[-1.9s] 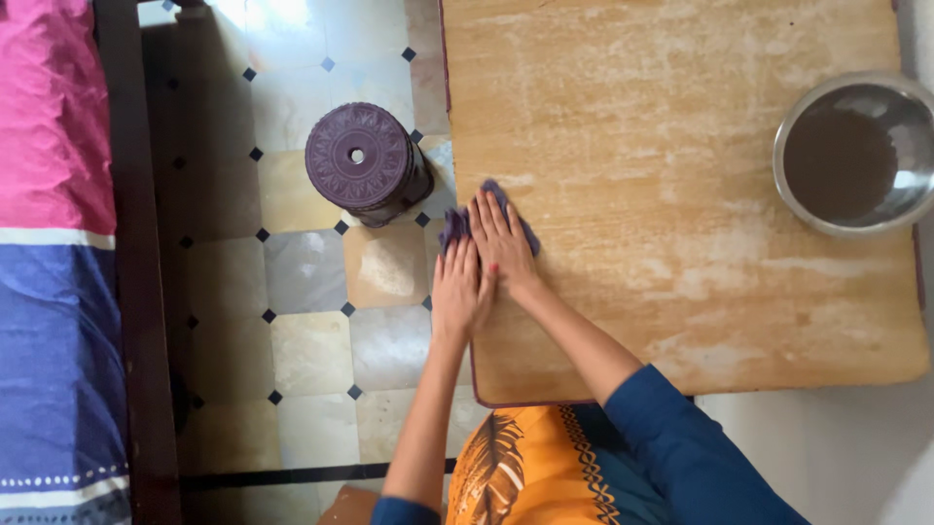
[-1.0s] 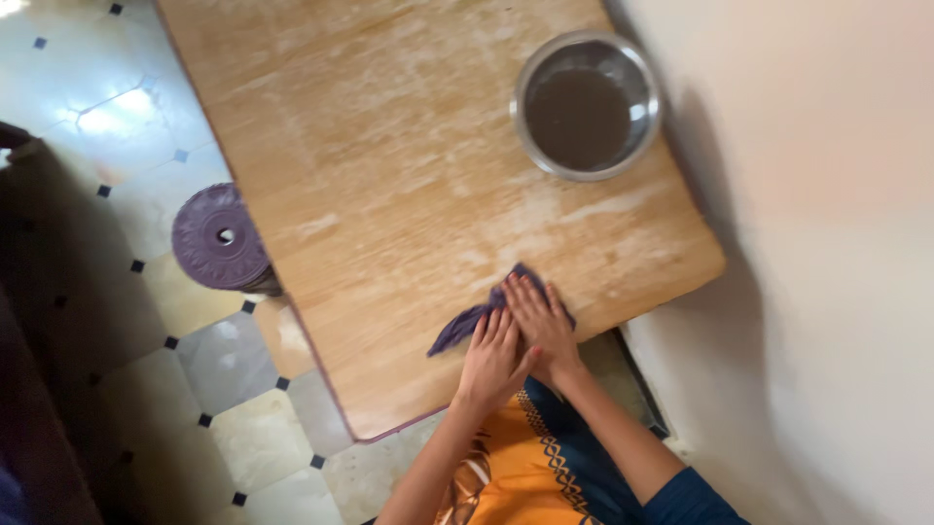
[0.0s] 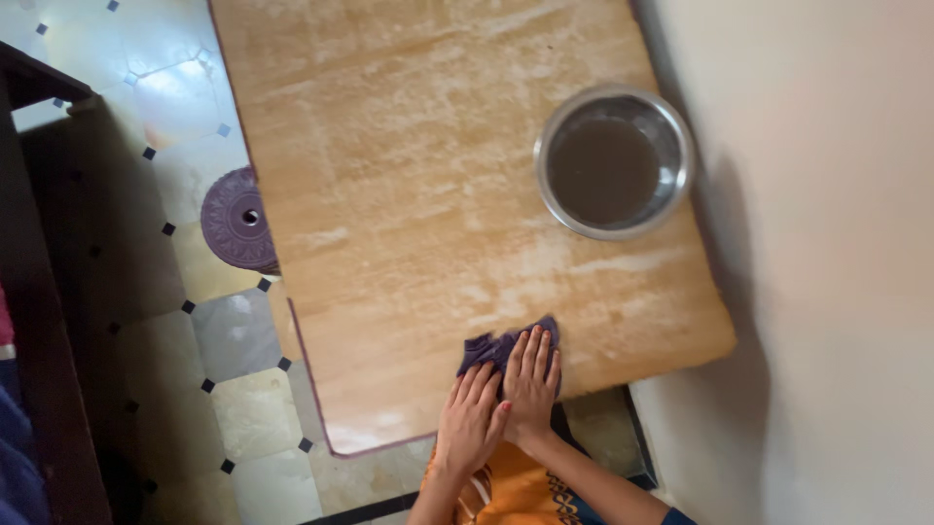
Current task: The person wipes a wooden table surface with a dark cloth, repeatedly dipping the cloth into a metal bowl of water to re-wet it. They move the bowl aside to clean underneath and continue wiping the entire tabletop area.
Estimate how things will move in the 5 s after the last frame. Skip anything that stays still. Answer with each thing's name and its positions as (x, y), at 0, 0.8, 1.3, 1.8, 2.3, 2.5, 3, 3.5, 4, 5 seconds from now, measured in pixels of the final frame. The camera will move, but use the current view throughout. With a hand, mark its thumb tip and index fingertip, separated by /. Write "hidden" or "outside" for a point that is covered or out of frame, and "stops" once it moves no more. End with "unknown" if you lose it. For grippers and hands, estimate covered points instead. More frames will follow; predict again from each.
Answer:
dark purple cloth: (509, 349) (407, 209) (378, 250) (320, 170) (431, 116) (481, 54) (493, 94) (517, 50) (384, 133) (296, 195)
left hand: (508, 399)/(496, 368) (425, 256)/(403, 226) (415, 291)/(379, 268) (356, 204)/(323, 188) (453, 152)/(428, 124) (488, 82)/(472, 52) (495, 118)/(486, 87) (516, 70)/(511, 37) (399, 169)/(376, 151) (330, 234)/(285, 213)
right hand: (501, 371)/(530, 330) (414, 242)/(411, 200) (384, 270)/(373, 230) (338, 199)/(318, 163) (439, 139)/(456, 96) (480, 73)/(516, 41) (496, 118)/(534, 97) (506, 41)/(553, 27) (383, 151)/(383, 111) (289, 223)/(273, 189)

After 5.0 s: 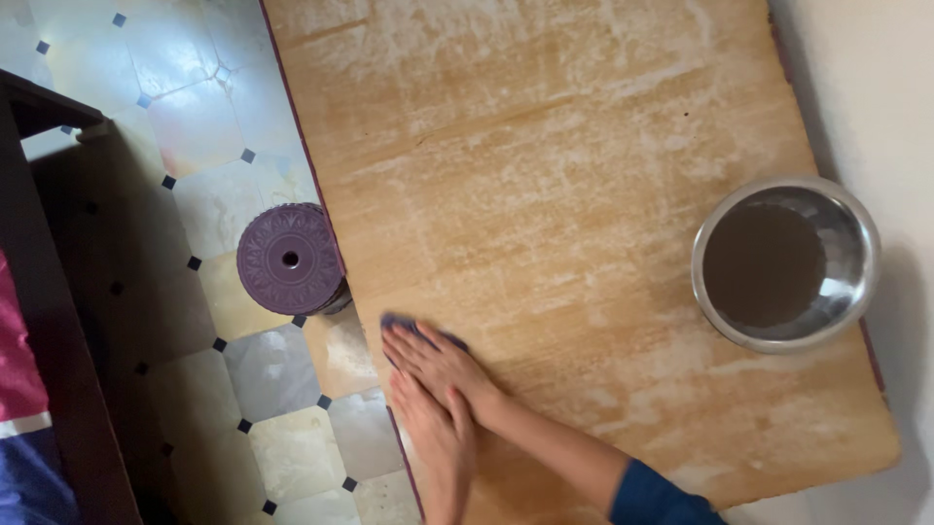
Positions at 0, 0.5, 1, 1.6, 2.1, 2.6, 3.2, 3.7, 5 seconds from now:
dark purple cloth: (413, 340) (602, 393) (538, 282) (534, 360) (564, 427) (529, 380) (485, 286) (441, 359) (410, 362)
left hand: (456, 384)/(406, 365) (668, 474)/(632, 412) (579, 361)/(536, 311) (551, 418)/(538, 380) (513, 433)/(507, 407) (560, 410)/(532, 367) (512, 316)/(480, 281) (468, 396)/(431, 368) (344, 320)/(355, 287)
right hand: (407, 372)/(389, 335) (613, 417)/(614, 375) (541, 327)/(537, 283) (567, 409)/(551, 368) (592, 395)/(585, 373) (539, 414)/(549, 358) (498, 325)/(494, 270) (457, 404)/(439, 353) (416, 387)/(383, 370)

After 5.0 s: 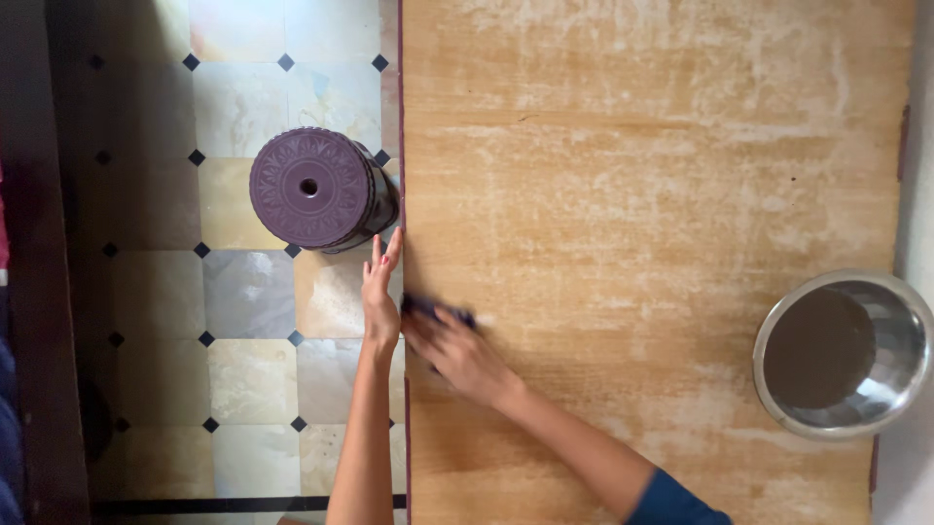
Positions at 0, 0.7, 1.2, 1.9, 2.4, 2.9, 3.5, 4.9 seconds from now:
dark purple cloth: (436, 318) (433, 308) (576, 101) (549, 96) (547, 103) (510, 351) (442, 379) (725, 523)
left hand: (385, 257)/(400, 229) (398, 269)/(396, 232) (496, 284)/(482, 248) (522, 311)/(500, 271) (525, 314)/(495, 270) (450, 380)/(460, 359) (411, 415)/(397, 380) (507, 518)/(508, 475)
right hand: (435, 344)/(409, 318) (420, 344)/(406, 311) (549, 135)/(565, 94) (517, 137)/(520, 94) (511, 150)/(519, 103) (489, 386)/(474, 346) (438, 418)/(423, 385) (662, 507)/(712, 495)

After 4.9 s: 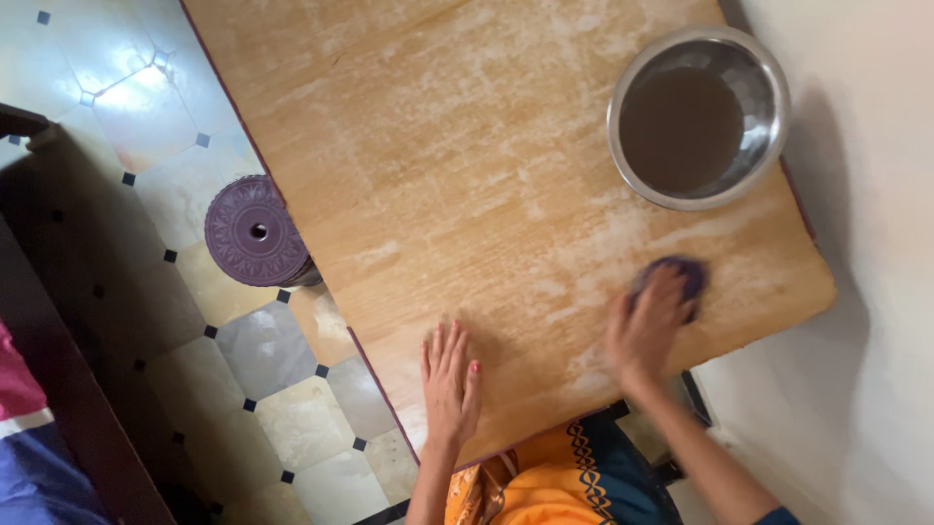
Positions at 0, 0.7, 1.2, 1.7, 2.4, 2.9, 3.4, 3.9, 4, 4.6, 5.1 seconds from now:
dark purple cloth: (674, 286) (326, 213) (480, 347) (727, 229) (734, 219) (723, 241) (738, 153) (628, 121) (625, 159) (586, 25) (721, 110)
steel bowl: (698, 118) (698, 118) (698, 118) (698, 118) (659, 102) (626, 128) (537, 168) (540, 180) (553, 145) stops
left hand: (474, 363)/(466, 330) (348, 367)/(329, 337) (493, 409)/(485, 371) (611, 346)/(599, 308) (614, 173)/(607, 177) (577, 195)/(576, 200) (511, 239)/(504, 244) (515, 258)/(483, 258) (536, 251)/(476, 240) (677, 205)/(672, 168) (667, 208)/(653, 175)
right hand: (616, 300)/(656, 270) (310, 268)/(296, 228) (492, 396)/(469, 361) (673, 249)/(704, 218) (693, 247)/(712, 210) (686, 262)/(701, 225) (708, 182)/(715, 137) (624, 165)/(610, 118) (621, 207)/(599, 161) (563, 65)/(564, 18) (685, 142)/(703, 102)

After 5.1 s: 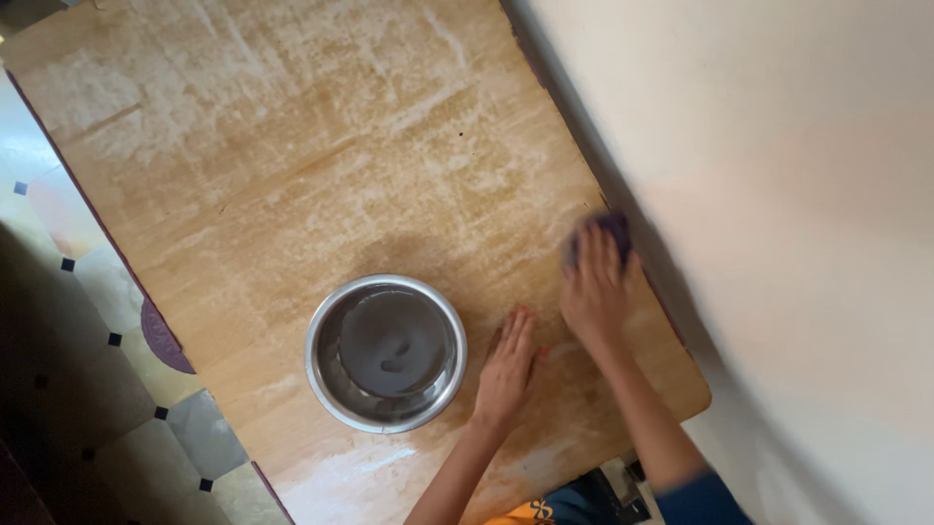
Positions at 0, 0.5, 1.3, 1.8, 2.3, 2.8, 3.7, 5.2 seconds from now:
dark purple cloth: (600, 242) (621, 259) (613, 276) (459, 422) (329, 424) (281, 365) (193, 218) (384, 66)
left hand: (542, 352)/(529, 316) (555, 363)/(554, 325) (541, 408)/(541, 401) (426, 474)/(426, 454) (266, 519)/(267, 489) (262, 435)/(262, 392) (183, 269)/(188, 234) (343, 106)/(359, 61)
right hand: (569, 270)/(583, 234) (579, 280)/(600, 242) (587, 317)/(583, 282) (441, 486)/(440, 442) (320, 471)/(300, 438) (269, 417)/(266, 371) (158, 279)/(156, 229) (343, 71)/(369, 39)

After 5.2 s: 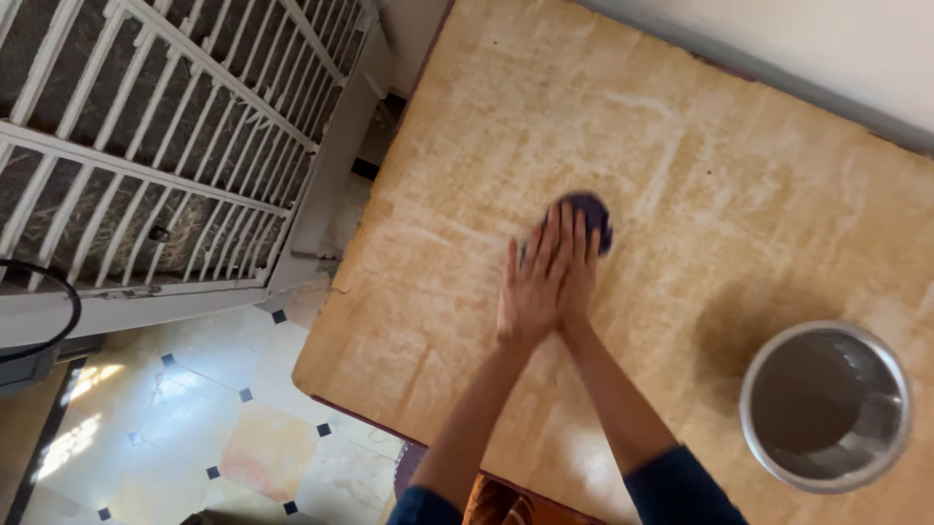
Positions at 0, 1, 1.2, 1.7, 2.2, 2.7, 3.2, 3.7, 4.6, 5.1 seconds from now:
dark purple cloth: (581, 225) (577, 350) (650, 379) (855, 496) outside outside outside outside outside outside
left hand: (567, 278)/(564, 236) (574, 404)/(552, 361) (616, 424)/(603, 382) (653, 453)/(651, 425) outside/(821, 503) (832, 494)/(832, 474) outside outside (842, 481)/(846, 457) (858, 459)/(846, 441)
right hand: (540, 250)/(549, 214) (551, 401)/(549, 358) (624, 416)/(626, 381) (849, 512)/(852, 486) outside outside outside outside outside outside

